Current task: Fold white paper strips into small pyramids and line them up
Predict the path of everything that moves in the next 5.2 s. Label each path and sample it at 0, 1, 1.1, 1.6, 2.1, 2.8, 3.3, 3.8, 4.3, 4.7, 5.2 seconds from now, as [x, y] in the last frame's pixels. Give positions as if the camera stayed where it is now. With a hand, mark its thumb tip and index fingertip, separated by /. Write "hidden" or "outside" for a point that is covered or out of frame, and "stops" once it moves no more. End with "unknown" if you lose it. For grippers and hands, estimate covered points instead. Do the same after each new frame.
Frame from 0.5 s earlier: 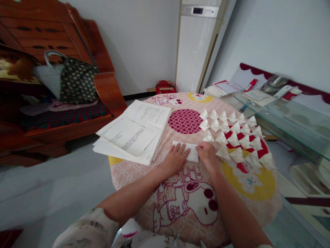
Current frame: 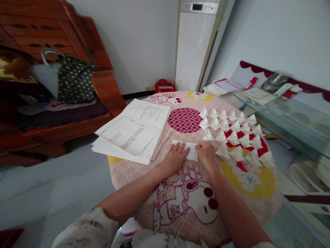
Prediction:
left hand: [184, 158]/[189, 149] [184, 158]/[189, 149] [184, 158]/[189, 149] [188, 164]/[188, 149] [191, 169]/[189, 148] [192, 169]/[188, 148] [192, 170]/[189, 148] [184, 156]/[187, 145] [173, 154]/[185, 148] [176, 156]/[185, 150] [184, 156]/[185, 155]
right hand: [197, 146]/[196, 147] [198, 145]/[197, 147] [198, 145]/[196, 147] [202, 144]/[200, 145] [192, 155]/[190, 157] [200, 156]/[198, 158] [193, 153]/[188, 146] [192, 156]/[187, 146] [192, 156]/[187, 146] [192, 156]/[188, 146] [191, 157]/[188, 151]

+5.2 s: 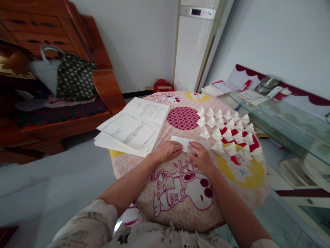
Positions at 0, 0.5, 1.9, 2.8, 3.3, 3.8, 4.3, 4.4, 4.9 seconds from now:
white folded paper sheet: [183, 145] [183, 142] [187, 142] [188, 150] [186, 148] stops
left hand: [182, 151]/[183, 151] [184, 149]/[182, 149] [176, 142]/[178, 139] [183, 157]/[186, 156] [182, 156]/[184, 157] [177, 146]/[179, 143] [177, 145]/[177, 137] stops
right hand: [189, 152]/[186, 147] [188, 148]/[185, 151] [198, 145]/[195, 147] [195, 153]/[187, 148] [191, 156]/[185, 156] [192, 148]/[192, 141] [192, 147]/[190, 146] stops

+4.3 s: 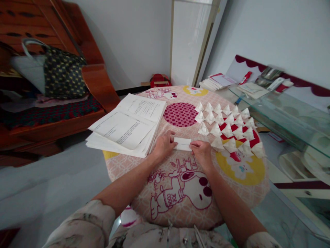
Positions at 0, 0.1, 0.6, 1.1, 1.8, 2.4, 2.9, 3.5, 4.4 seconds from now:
left hand: [175, 143]/[175, 134] [175, 143]/[175, 134] [175, 143]/[174, 132] [174, 142]/[173, 132] [174, 142]/[178, 134] [177, 149]/[187, 148] [178, 149]/[188, 147] stops
right hand: [191, 145]/[188, 144] [190, 145]/[188, 145] [190, 145]/[188, 144] [191, 145]/[187, 144] [190, 145]/[187, 143] [191, 144]/[188, 141] [194, 148]/[192, 149] [192, 149]/[193, 152] [188, 149]/[188, 150]

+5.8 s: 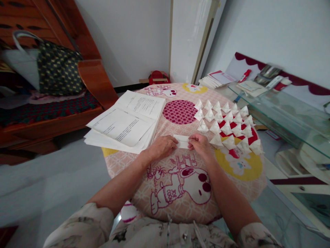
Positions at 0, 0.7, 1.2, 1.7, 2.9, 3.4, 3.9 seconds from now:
white folded paper sheet: [181, 141] [183, 140] [183, 146] [181, 153] [181, 151] [184, 144] [184, 139]
left hand: [172, 148]/[175, 152] [180, 145]/[179, 145] [177, 141]/[177, 142] [181, 144]/[181, 146] [184, 143]/[178, 146] [182, 142]/[177, 143] [178, 137]/[175, 139]
right hand: [190, 141]/[188, 140] [190, 139]/[188, 140] [190, 140]/[188, 142] [186, 143]/[186, 147] [191, 140]/[191, 144] [192, 138]/[191, 141] [195, 138]/[194, 132]

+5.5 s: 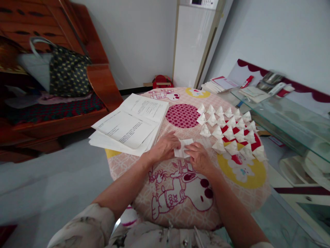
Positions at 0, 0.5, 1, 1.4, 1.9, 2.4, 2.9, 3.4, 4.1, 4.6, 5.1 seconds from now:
left hand: [177, 151]/[180, 151] [176, 155]/[183, 157] [173, 153]/[181, 156] [174, 150]/[179, 155] [171, 147]/[178, 152] [173, 149]/[177, 153] [178, 147]/[177, 149] stops
right hand: [190, 157]/[183, 156] [183, 158]/[182, 157] [189, 158]/[186, 162] [191, 158]/[185, 158] [188, 157]/[185, 159] [188, 158]/[184, 161] [182, 162]/[183, 164] [183, 163]/[184, 165] [184, 162]/[187, 167] [185, 162]/[185, 165] [183, 162]/[183, 163]

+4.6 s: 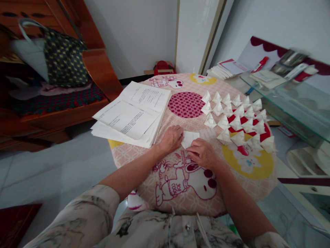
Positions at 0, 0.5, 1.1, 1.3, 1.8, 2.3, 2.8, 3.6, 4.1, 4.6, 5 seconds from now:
left hand: [182, 137]/[182, 138] [181, 137]/[182, 138] [182, 136]/[182, 137] [182, 136]/[182, 137] [182, 136]/[182, 137] [180, 133]/[179, 130] [182, 142]/[186, 132] [178, 138]/[184, 140] [180, 148]/[187, 147] [180, 150]/[187, 151] [180, 150]/[186, 152]
right hand: [188, 152]/[188, 155] [187, 152]/[186, 153] [186, 153]/[187, 154] [187, 152]/[187, 154] [185, 154]/[183, 154] [185, 154]/[183, 153] [185, 154]/[184, 153] [185, 153]/[183, 153] [191, 150]/[185, 151] [196, 142]/[194, 144] [188, 137]/[188, 142]

